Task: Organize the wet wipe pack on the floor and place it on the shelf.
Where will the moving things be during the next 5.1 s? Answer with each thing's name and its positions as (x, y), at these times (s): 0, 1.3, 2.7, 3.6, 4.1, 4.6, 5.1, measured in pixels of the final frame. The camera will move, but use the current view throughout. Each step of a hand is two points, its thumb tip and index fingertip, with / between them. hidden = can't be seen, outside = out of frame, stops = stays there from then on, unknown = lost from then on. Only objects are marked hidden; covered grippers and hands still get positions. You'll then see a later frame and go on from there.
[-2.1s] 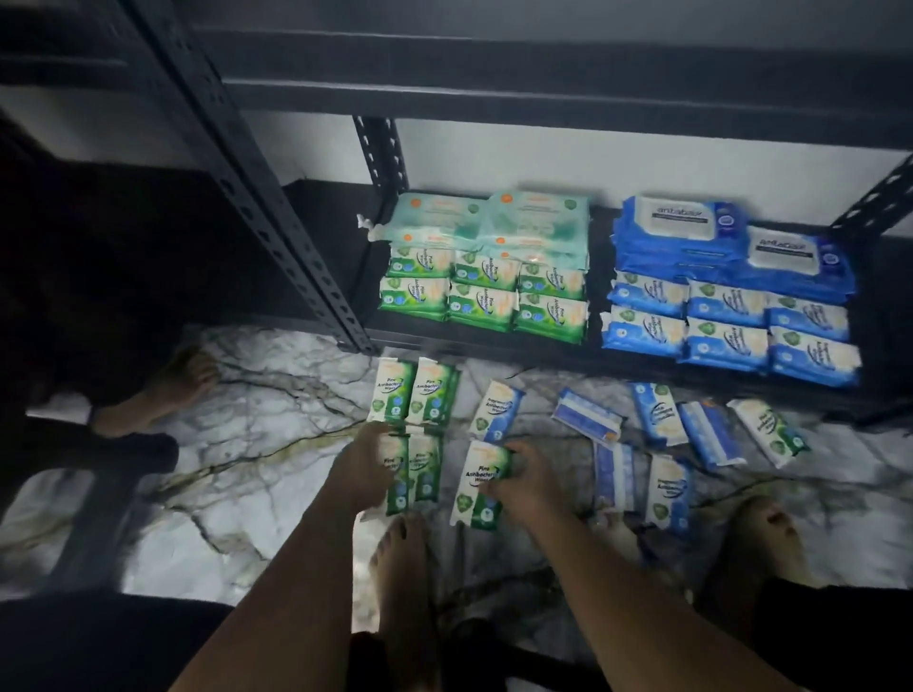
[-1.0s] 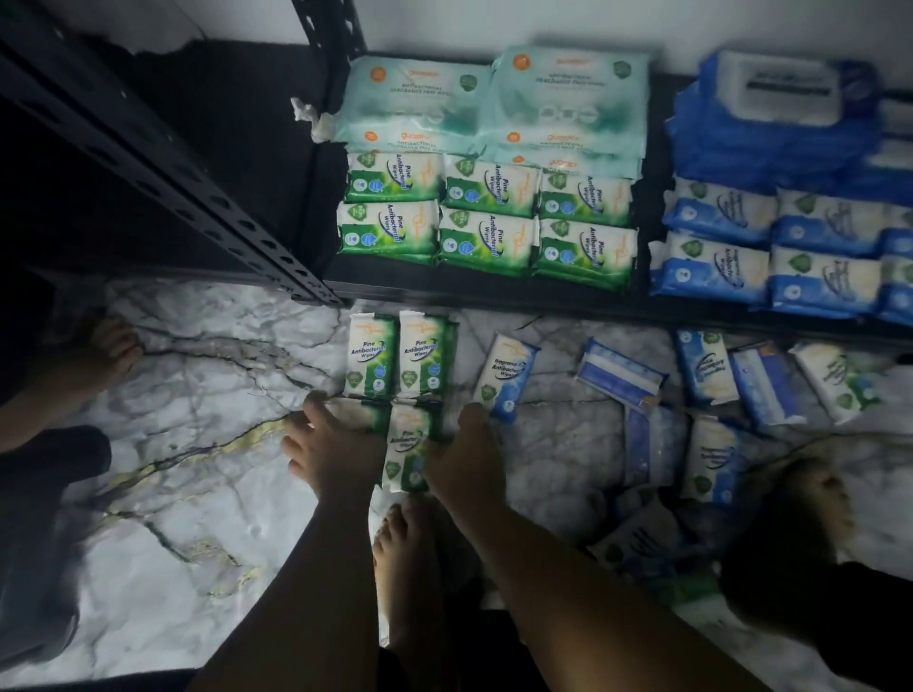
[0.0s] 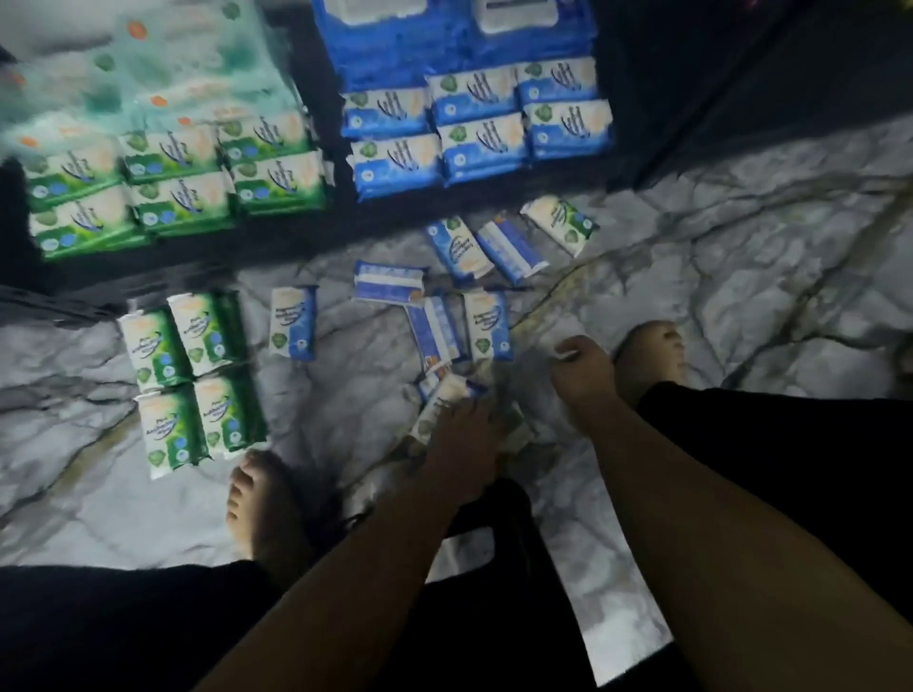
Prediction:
small green wipe pack: (511, 428) (465, 312) (267, 399) (297, 322) (275, 311) stops
small green wipe pack: (559, 224) (558, 244) (380, 354) (378, 304) (330, 307) (341, 309) (317, 310)
left hand: (504, 457)/(490, 425) (478, 312)/(467, 289) (278, 394)/(240, 360) (300, 324)/(292, 303) (282, 332)/(264, 292) (252, 314)/(255, 290) (238, 313)/(250, 298)
right hand: (560, 373)/(562, 367) (544, 273)/(584, 237) (382, 382)/(376, 303) (375, 321)/(375, 268) (332, 321)/(320, 270) (342, 325)/(331, 273) (310, 325)/(315, 267)

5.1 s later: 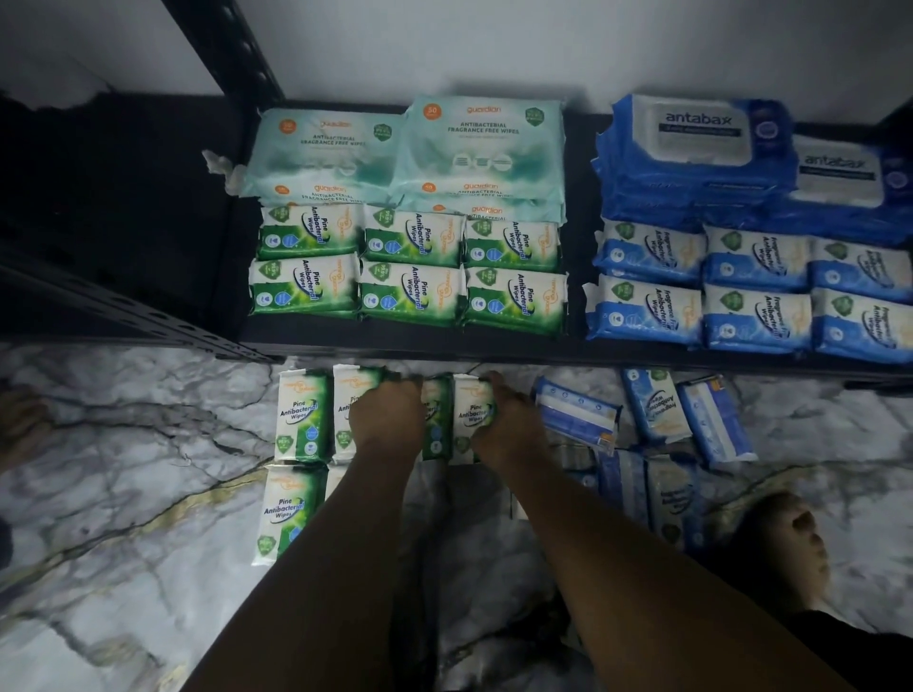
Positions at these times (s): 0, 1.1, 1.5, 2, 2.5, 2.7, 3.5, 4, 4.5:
small green wipe pack: (474, 418) (462, 409) (421, 412) stops
small blue wipe pack: (578, 414) (578, 414) (578, 414) (578, 414) (578, 414) (578, 414) (600, 423) (600, 458) (644, 466)
small blue wipe pack: (656, 405) (656, 405) (656, 405) (656, 405) (656, 405) (656, 405) (657, 401) (652, 434) (766, 505)
left hand: (399, 405)/(411, 387) (374, 395)/(377, 381) (353, 408)/(358, 377) (358, 411)/(356, 383) (497, 491)/(491, 467) (547, 522)/(553, 484) (610, 449)/(586, 383) (599, 481)/(606, 424) (662, 463)/(650, 442)
right hand: (471, 442)/(490, 374) (471, 426)/(481, 372) (429, 425)/(440, 373) (438, 425)/(459, 378) (682, 511)/(670, 498) (802, 571)/(795, 538) (690, 428)/(690, 415) (653, 467)/(685, 439) (757, 524)/(801, 510)

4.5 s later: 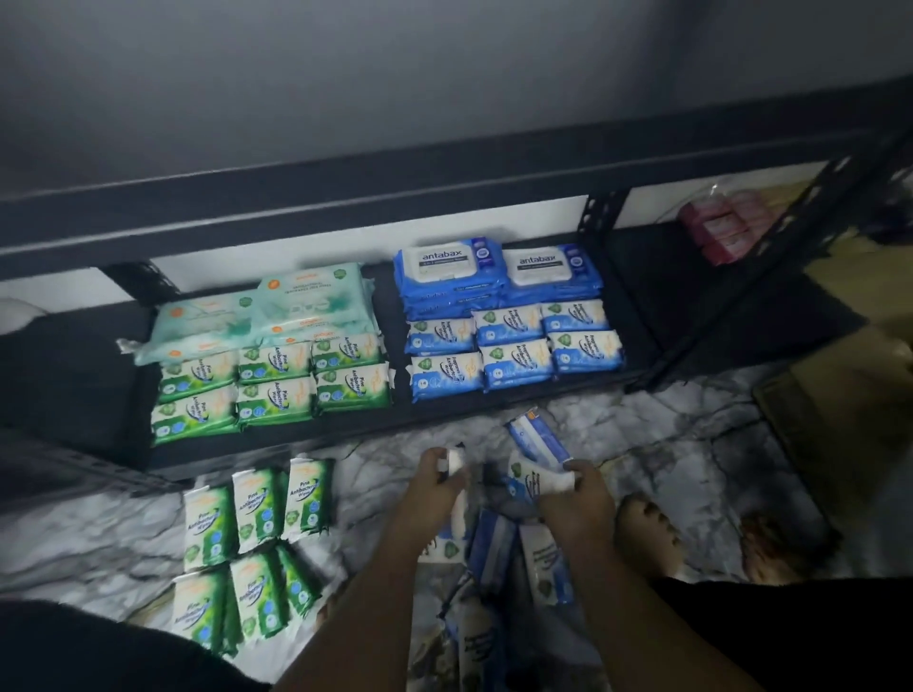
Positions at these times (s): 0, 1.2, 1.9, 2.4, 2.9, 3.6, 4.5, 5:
small blue wipe pack: (444, 542) (444, 542) (444, 542) (444, 542) (444, 542) (437, 540) (433, 523) (448, 502)
small blue wipe pack: (455, 478) (447, 458) (449, 443) (447, 443) (445, 457) stops
small blue wipe pack: (539, 481) (513, 471) (488, 455) stops
small blue wipe pack: (546, 564) (546, 564) (546, 564) (546, 564) (546, 564) (541, 540) (540, 521) (541, 515)
left hand: (461, 470)/(455, 459) (458, 470)/(436, 432) (455, 464)/(439, 432) (446, 459)/(430, 459) (431, 559)/(415, 521) (423, 565)/(412, 517) (413, 508)/(405, 479) (445, 503)/(420, 469)
right hand: (532, 495)/(553, 476) (509, 463)/(526, 435) (494, 447)/(493, 434) (513, 441)/(515, 445) (555, 526)/(556, 522) (528, 573)/(560, 555) (516, 532)/(553, 470) (530, 514)/(547, 472)

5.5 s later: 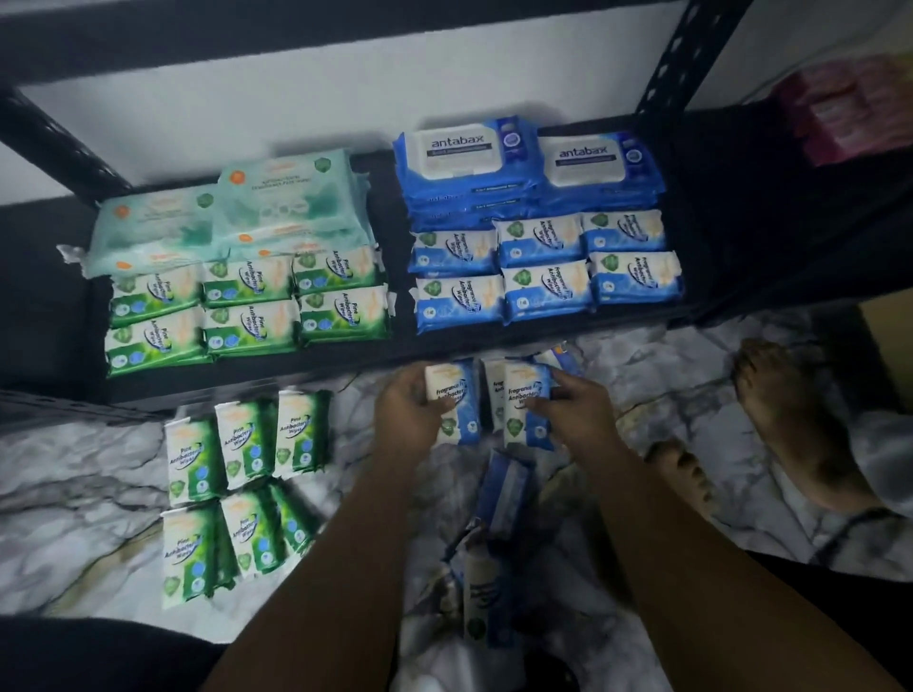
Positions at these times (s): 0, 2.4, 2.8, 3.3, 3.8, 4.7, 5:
small blue wipe pack: (504, 494) (546, 485) (561, 485) (588, 521) (556, 501) (548, 498) (527, 487)
small blue wipe pack: (529, 404) (507, 392) stops
small blue wipe pack: (486, 595) (477, 533) (457, 512) (464, 515) (461, 538) (458, 515) (461, 493)
left hand: (451, 410)/(440, 377) (498, 551)/(460, 516) (471, 520)/(461, 489) (459, 509)/(473, 510) (461, 514)/(483, 501) (460, 530)/(442, 483) (462, 501)/(442, 468)
right hand: (524, 407)/(533, 373) (525, 518)/(544, 463) (547, 512)/(570, 475) (594, 540)/(560, 518) (564, 550)/(564, 516) (567, 509)/(566, 466) (543, 484)/(526, 451)

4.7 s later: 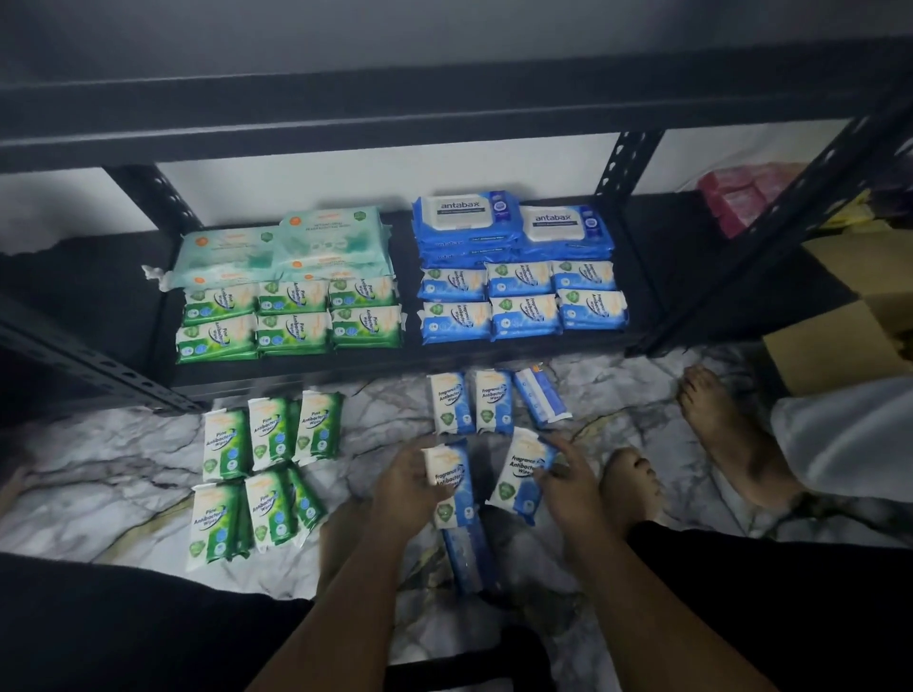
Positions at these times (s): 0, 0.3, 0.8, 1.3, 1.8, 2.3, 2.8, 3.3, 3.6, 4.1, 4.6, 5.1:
small blue wipe pack: (542, 394) (542, 394) (542, 394) (542, 394) (542, 394) (542, 394) (534, 390) (538, 398) (549, 435) (539, 477) (534, 490) (526, 482)
small blue wipe pack: (522, 474) (507, 476) (496, 467) stops
small blue wipe pack: (449, 485) (452, 477) (456, 467) (455, 468) (455, 468) (455, 468) hidden hidden hidden hidden hidden hidden
small blue wipe pack: (469, 558) (469, 558) (469, 558) (469, 558) (468, 529) (487, 546) (473, 461) (471, 457) (466, 458) (474, 487) (462, 490) (453, 475)
left hand: (450, 495)/(437, 459) (452, 482)/(437, 454) (456, 462)/(443, 446) (441, 476)/(430, 493) (494, 542)/(455, 532) (496, 552)/(483, 559) (478, 445)/(487, 441) (472, 438)/(485, 434) (476, 449)/(473, 434) (474, 491)/(465, 452) (461, 494)/(448, 453) (449, 479)/(438, 445)
right hand: (537, 479)/(537, 446) (520, 471)/(507, 441) (511, 456)/(509, 432) (516, 456)/(520, 452) (531, 491)/(538, 489) (547, 460)/(545, 448) (532, 416)/(553, 387) (521, 420)/(549, 392) (545, 443)/(564, 432) (544, 508)/(538, 476) (524, 502)/(541, 450) (516, 486)/(533, 447)

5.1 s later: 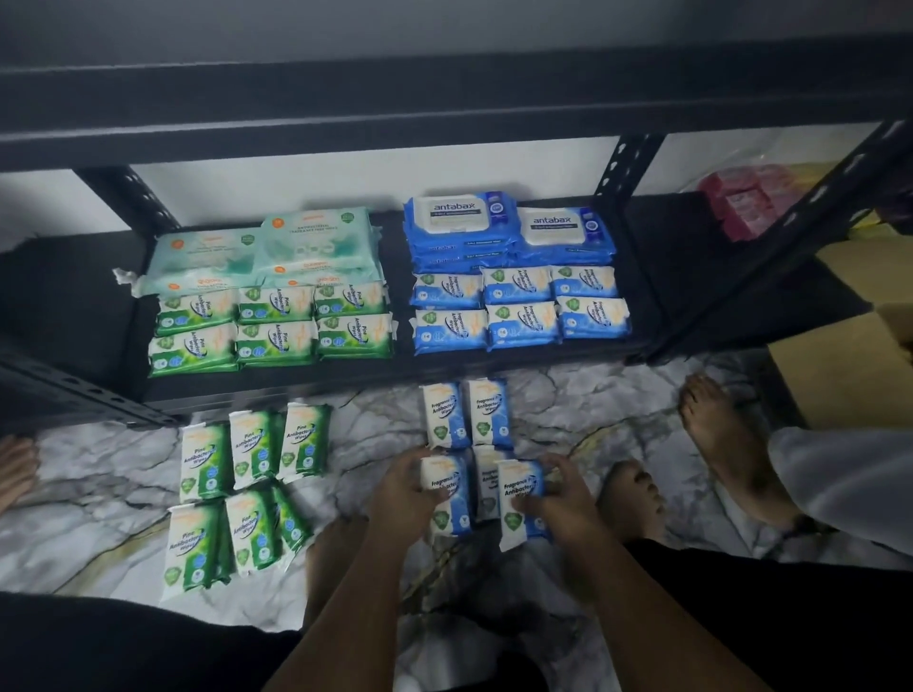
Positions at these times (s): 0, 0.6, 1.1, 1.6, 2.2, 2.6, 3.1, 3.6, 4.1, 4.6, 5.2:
small blue wipe pack: (524, 502) (496, 484) stops
stack of large blue Antabax wipe packs: (461, 230) (461, 230) (461, 230) (461, 230) (461, 230) (460, 227) (460, 229) (460, 229) (462, 229) (452, 209) (469, 286)
left hand: (443, 500)/(432, 463) (446, 486)/(443, 454) (440, 477)/(430, 466) (415, 418)/(421, 415) (432, 278)/(426, 268) (430, 203)/(406, 202) (430, 218)/(407, 213) (431, 220)/(412, 214) (433, 220)/(415, 210) (426, 204)/(399, 180) (446, 272)/(409, 234)
right hand: (514, 509)/(532, 466) (495, 486)/(507, 450) (506, 474)/(521, 453) (525, 426)/(517, 427) (540, 257)/(544, 256) (497, 199)/(498, 208) (484, 202)/(487, 216) (459, 211)/(495, 208) (463, 221)/(502, 204) (463, 208)/(505, 176) (488, 302)/(532, 237)

